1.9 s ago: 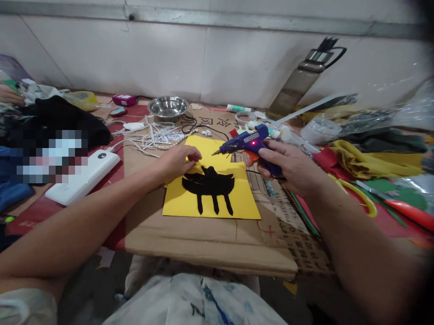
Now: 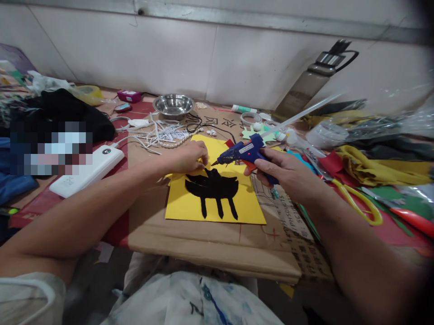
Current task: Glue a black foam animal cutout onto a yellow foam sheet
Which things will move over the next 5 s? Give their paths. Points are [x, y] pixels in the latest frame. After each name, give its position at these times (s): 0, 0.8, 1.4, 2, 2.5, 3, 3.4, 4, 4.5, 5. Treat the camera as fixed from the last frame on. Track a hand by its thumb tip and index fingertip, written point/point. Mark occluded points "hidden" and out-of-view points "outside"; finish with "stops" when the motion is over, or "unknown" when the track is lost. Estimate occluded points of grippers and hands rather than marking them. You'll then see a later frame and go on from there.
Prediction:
blue hot glue gun: [247, 151] [249, 152] [249, 152] [242, 150] [237, 149] [235, 147] [233, 146] [233, 146] [236, 144] [248, 142]
right hand: [250, 160]/[250, 166] [251, 159]/[252, 169] [253, 159]/[252, 167] [246, 156]/[246, 164] [243, 153]/[239, 161] [241, 150]/[241, 160] [240, 150]/[242, 161] [240, 150]/[242, 161] [242, 150]/[242, 159] [253, 147]/[254, 162]

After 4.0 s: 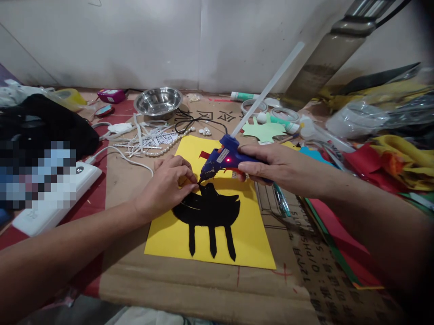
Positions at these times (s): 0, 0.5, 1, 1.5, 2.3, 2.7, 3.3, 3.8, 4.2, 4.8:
blue hot glue gun: [225, 157] [230, 155] [245, 152] [257, 158] [251, 173] [254, 168] [260, 167] stops
left hand: [196, 184]/[193, 184] [196, 181]/[194, 183] [189, 188]/[200, 187] [191, 192]/[203, 193] [186, 186]/[198, 188] [181, 182]/[196, 182] [186, 191]/[199, 193] [187, 190]/[199, 192] [186, 188]/[198, 190] [180, 176]/[185, 174]
right hand: [234, 164]/[239, 176] [236, 165]/[239, 173] [252, 161]/[255, 177] [269, 171]/[262, 181] [258, 191]/[258, 196] [265, 187]/[262, 192] [270, 185]/[264, 185] [267, 188]/[262, 187] [269, 188]/[264, 188] [268, 186]/[268, 190]

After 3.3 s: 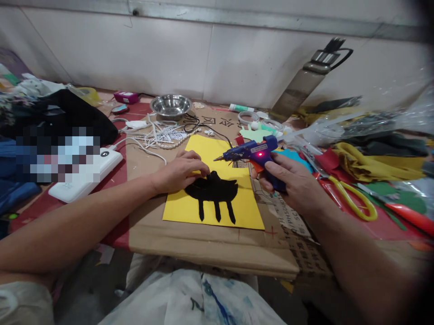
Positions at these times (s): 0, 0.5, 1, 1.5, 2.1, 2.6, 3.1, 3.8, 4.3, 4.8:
blue hot glue gun: [256, 152] [255, 153] [256, 153] [256, 152] [255, 153] [254, 155] [252, 153] [246, 161] stops
red-handled scissors: [320, 176] [320, 176] [320, 176] [320, 176] [320, 176] [320, 176] [320, 176] [322, 178] [323, 179] [361, 169]
left hand: [196, 174]/[207, 177] [197, 174]/[207, 176] [197, 172]/[207, 173] [191, 164]/[194, 163] [190, 166]/[194, 163] [190, 167]/[195, 163] [198, 161]/[198, 160] [207, 155]/[203, 152] [209, 151]/[207, 148] [210, 148]/[207, 144]
right hand: [262, 162]/[258, 165] [261, 164]/[257, 167] [262, 164]/[258, 167] [261, 162]/[261, 168] [259, 163]/[258, 171] [258, 164]/[256, 171] [252, 161]/[253, 165] [295, 168]/[288, 163] [324, 191]/[327, 184] [329, 176]/[352, 146]

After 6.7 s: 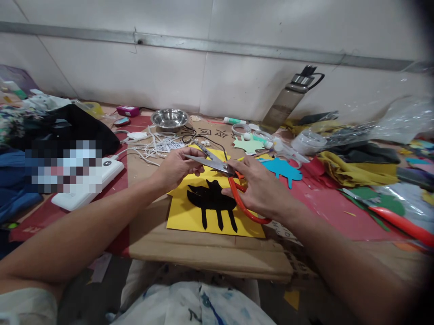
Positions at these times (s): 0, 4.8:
left hand: [208, 162]/[203, 160] [215, 179]/[221, 150]

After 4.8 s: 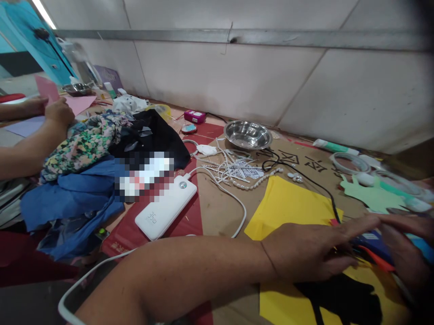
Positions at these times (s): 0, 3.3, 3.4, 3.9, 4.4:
small black foam piece: hidden hidden hidden [430, 266] [396, 254]
left hand: [362, 268]/[374, 218] [411, 256]/[391, 221] [415, 258]/[400, 225] [430, 275]/[403, 250] [399, 238]/[374, 237]

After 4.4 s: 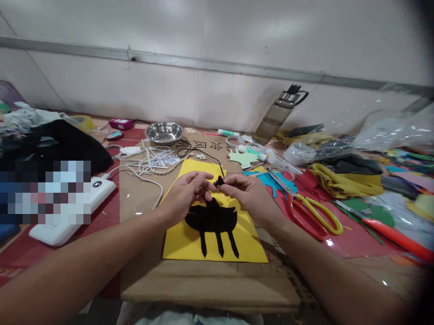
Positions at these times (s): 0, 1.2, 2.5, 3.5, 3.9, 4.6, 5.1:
blue hot glue gun: [231, 185] [231, 185] [231, 185] [242, 178] [247, 172] [248, 178] [235, 193]
small black foam piece: [218, 182] [217, 190] [204, 199] [204, 199] [204, 198] [201, 194] [201, 196]
left hand: [209, 172]/[213, 178] [217, 193]/[212, 198] [200, 201]/[197, 205] [201, 202]/[197, 204] [202, 202]/[197, 204] [198, 196]/[193, 198] [198, 198]/[193, 201]
right hand: [218, 186]/[221, 190] [218, 190]/[220, 193] [229, 186]/[227, 188] [250, 185]/[249, 189] [248, 190]/[254, 183] [252, 194]/[247, 174] [244, 207]/[236, 190]

